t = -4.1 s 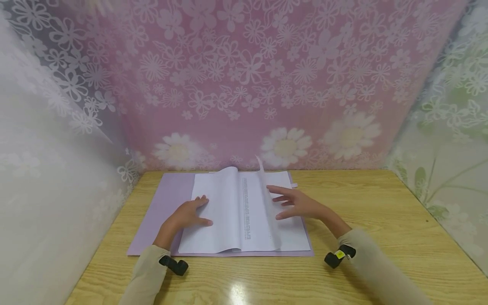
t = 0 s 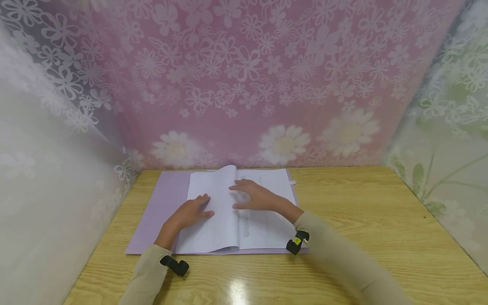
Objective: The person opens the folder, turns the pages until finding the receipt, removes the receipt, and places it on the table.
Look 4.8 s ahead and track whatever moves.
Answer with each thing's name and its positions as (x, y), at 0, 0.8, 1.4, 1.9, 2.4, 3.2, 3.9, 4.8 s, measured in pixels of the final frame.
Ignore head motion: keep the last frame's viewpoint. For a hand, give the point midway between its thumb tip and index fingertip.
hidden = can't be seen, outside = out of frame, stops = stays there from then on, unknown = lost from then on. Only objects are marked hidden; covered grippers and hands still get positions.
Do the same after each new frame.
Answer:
white printed page: (269, 215) (269, 215) (269, 208) (269, 208) (268, 208) (269, 207) (265, 207) (260, 203)
right hand: (237, 197) (284, 176) (290, 179) (290, 178) (294, 173) (293, 188) (280, 185) (269, 191)

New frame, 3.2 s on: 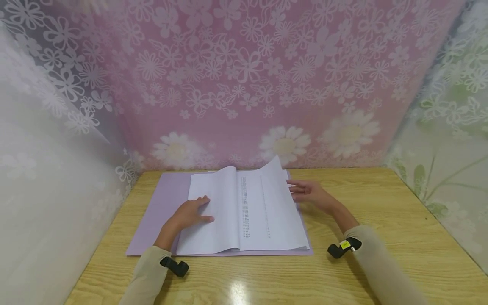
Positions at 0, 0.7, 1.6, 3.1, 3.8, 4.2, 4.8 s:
white printed page: (269, 208) (265, 208) (260, 205) (234, 204) (221, 207) (217, 210) (216, 211)
right hand: (294, 189) (280, 186) (269, 192) (258, 200) (265, 189) (282, 176) (289, 175)

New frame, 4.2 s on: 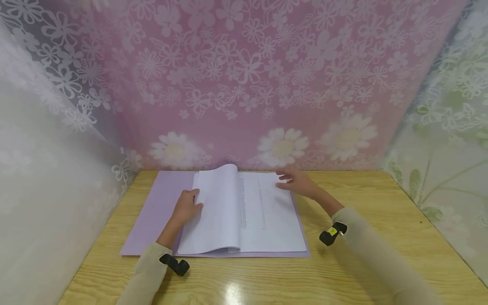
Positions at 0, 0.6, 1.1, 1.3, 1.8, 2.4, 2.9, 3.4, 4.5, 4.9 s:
right hand: (280, 178) (288, 177) (288, 178) (288, 179) (288, 180) (287, 177) (288, 175) (291, 182) (282, 194) (278, 193)

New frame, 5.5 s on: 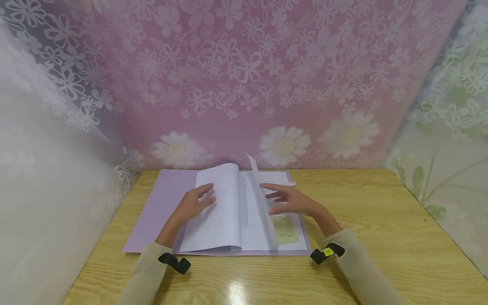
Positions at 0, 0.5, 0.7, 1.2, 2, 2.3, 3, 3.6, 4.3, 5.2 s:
white printed page: (260, 205) (247, 204) (244, 205) (237, 204) (223, 206) (218, 208) stops
left hand: (220, 191) (238, 189) (237, 189) (229, 191) (215, 194) (220, 196) (218, 204) unknown
right hand: (270, 197) (262, 205) (260, 209) (258, 210) (250, 213) (247, 216) (249, 214) (276, 205) (287, 216) (289, 220)

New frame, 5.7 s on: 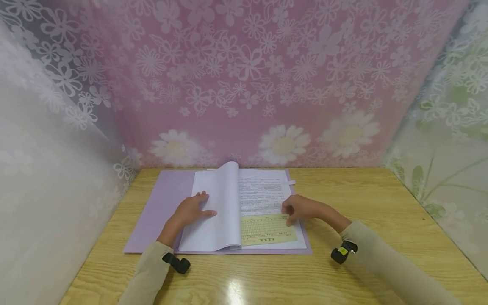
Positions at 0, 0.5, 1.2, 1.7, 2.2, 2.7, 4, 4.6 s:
yellow paper receipt: (268, 229) (267, 224) (269, 217) (278, 204) (302, 195) (321, 195) (337, 202) (338, 203)
right hand: (292, 220) (289, 212) (290, 201) (303, 190) (326, 182) (345, 183) (356, 192) (358, 193)

